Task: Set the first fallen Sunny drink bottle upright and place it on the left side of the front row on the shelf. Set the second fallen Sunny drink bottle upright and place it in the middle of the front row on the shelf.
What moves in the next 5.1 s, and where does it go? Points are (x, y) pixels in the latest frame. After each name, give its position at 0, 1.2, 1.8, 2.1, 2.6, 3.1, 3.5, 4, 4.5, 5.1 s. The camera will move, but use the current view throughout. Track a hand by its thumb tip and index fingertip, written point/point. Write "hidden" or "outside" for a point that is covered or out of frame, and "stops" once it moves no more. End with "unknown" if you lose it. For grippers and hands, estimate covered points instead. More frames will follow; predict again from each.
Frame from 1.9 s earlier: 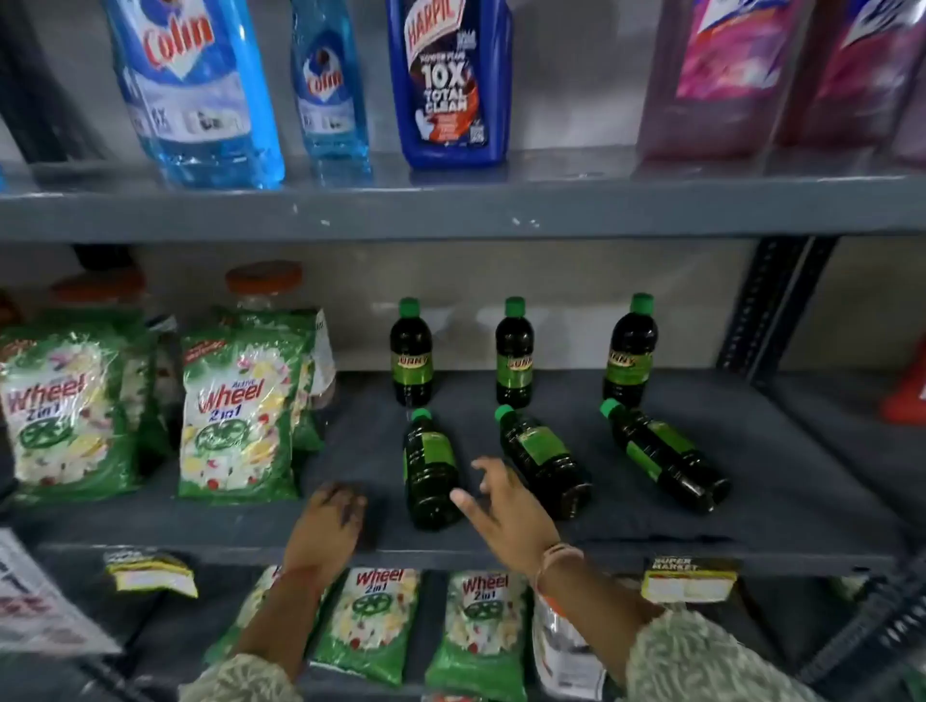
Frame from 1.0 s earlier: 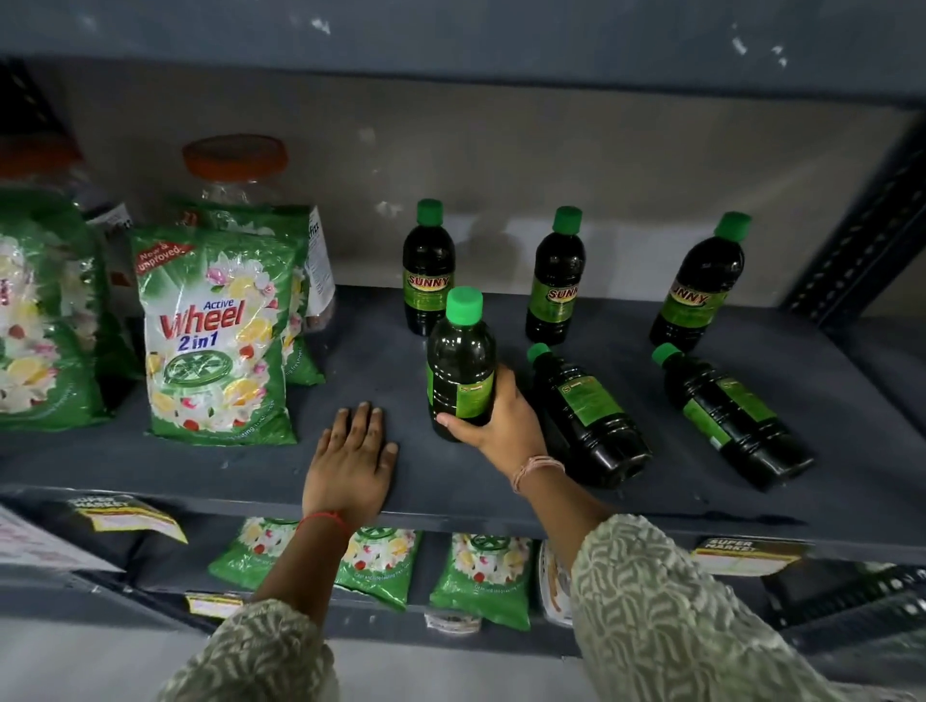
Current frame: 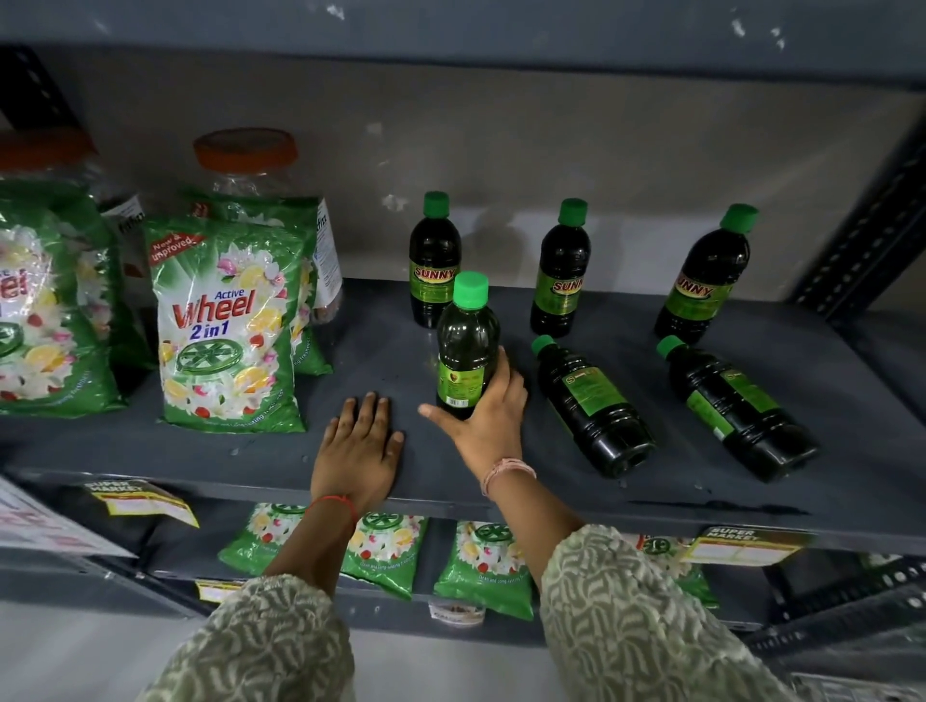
dark Sunny bottle with green cap: (467, 350) (469, 353) (459, 411) stops
dark Sunny bottle with green cap: (593, 407) (593, 407) (593, 407) (587, 406) (570, 347) (571, 347) (568, 353) stops
right hand: (421, 408)/(496, 350) (452, 420)/(483, 375) (446, 496)/(495, 423) (563, 394)/(629, 366) (526, 379)/(588, 360) (536, 402)/(600, 350) (541, 411)/(587, 366) (567, 428)/(569, 388) (535, 417)/(574, 391) (537, 421)/(573, 381)

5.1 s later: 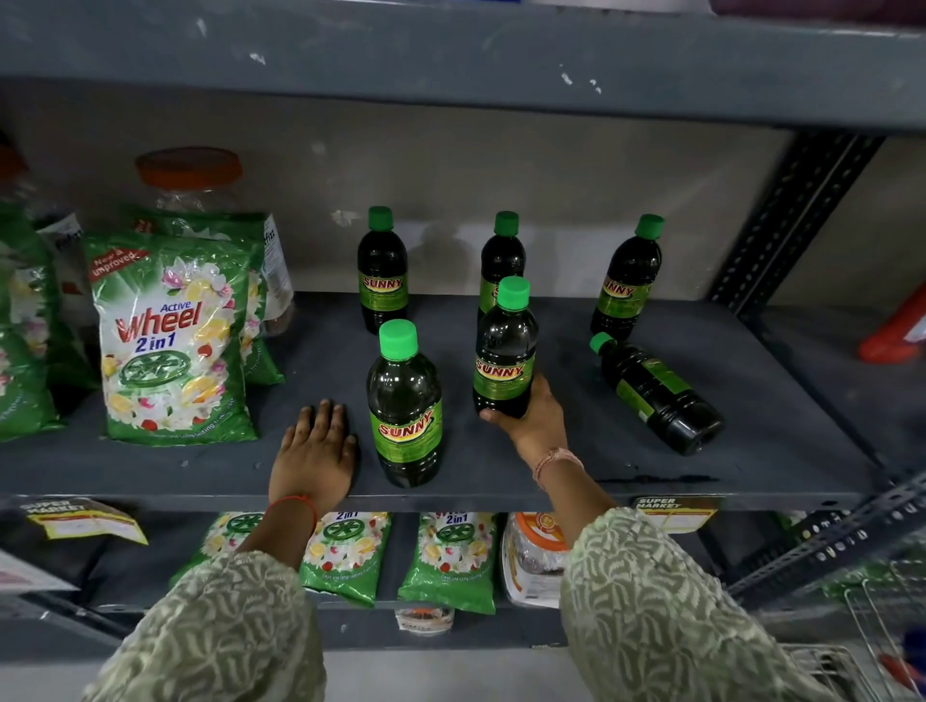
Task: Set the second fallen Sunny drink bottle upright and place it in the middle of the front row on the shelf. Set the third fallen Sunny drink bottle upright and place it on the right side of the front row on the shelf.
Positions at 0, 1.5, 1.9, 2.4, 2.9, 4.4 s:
dark Sunny bottle with green cap: (505, 353) (499, 411) stops
dark Sunny bottle with green cap: (657, 394) (616, 372) (595, 347) (596, 344) (587, 354) (597, 404)
right hand: (482, 414)/(513, 375) (581, 379)/(620, 373) (541, 370)/(614, 352) (554, 396)/(607, 368) (565, 416)/(596, 373) (556, 469)/(599, 433)

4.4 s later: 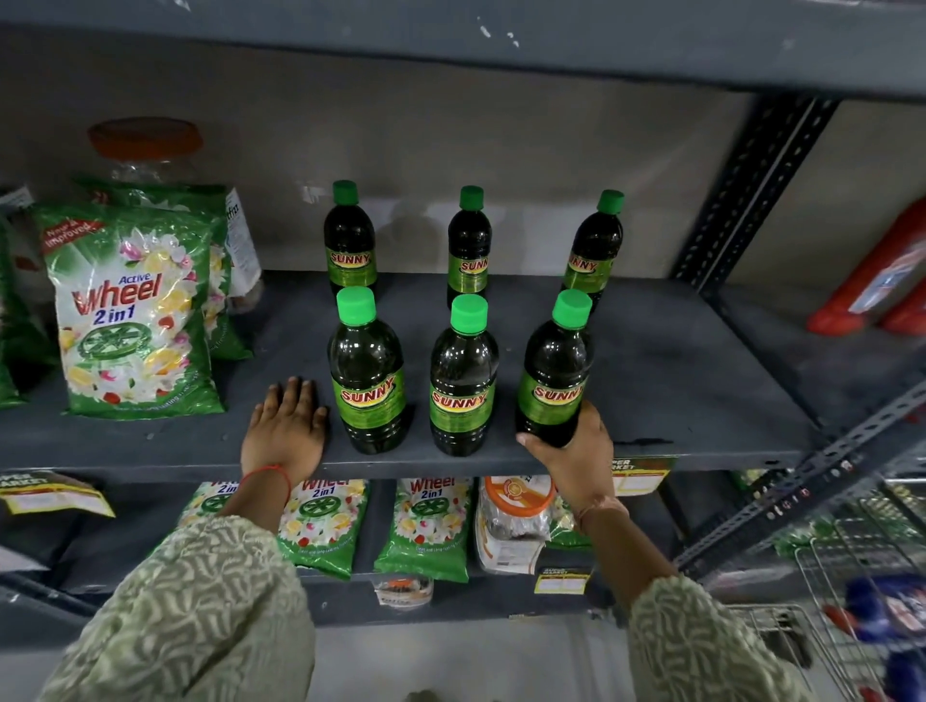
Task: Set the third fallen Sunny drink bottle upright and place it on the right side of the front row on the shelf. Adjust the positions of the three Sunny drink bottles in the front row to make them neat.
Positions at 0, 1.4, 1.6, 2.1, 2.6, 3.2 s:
dark Sunny bottle with green cap: (366, 373) (366, 373) (366, 373) (366, 373) (322, 377) (313, 375)
dark Sunny bottle with green cap: (463, 379) (493, 376) stops
dark Sunny bottle with green cap: (556, 372) (656, 381) (656, 382) (664, 381) stops
left hand: (320, 404)/(305, 374) (523, 442)/(470, 411) (523, 440)/(468, 408) (414, 442)/(328, 399) (362, 442)/(309, 410) (353, 443)/(299, 410)
right hand: (518, 436)/(560, 401) (614, 445)/(660, 407) (612, 445)/(660, 408) (477, 463)/(537, 390) (471, 446)/(509, 407) (467, 447)/(510, 408)

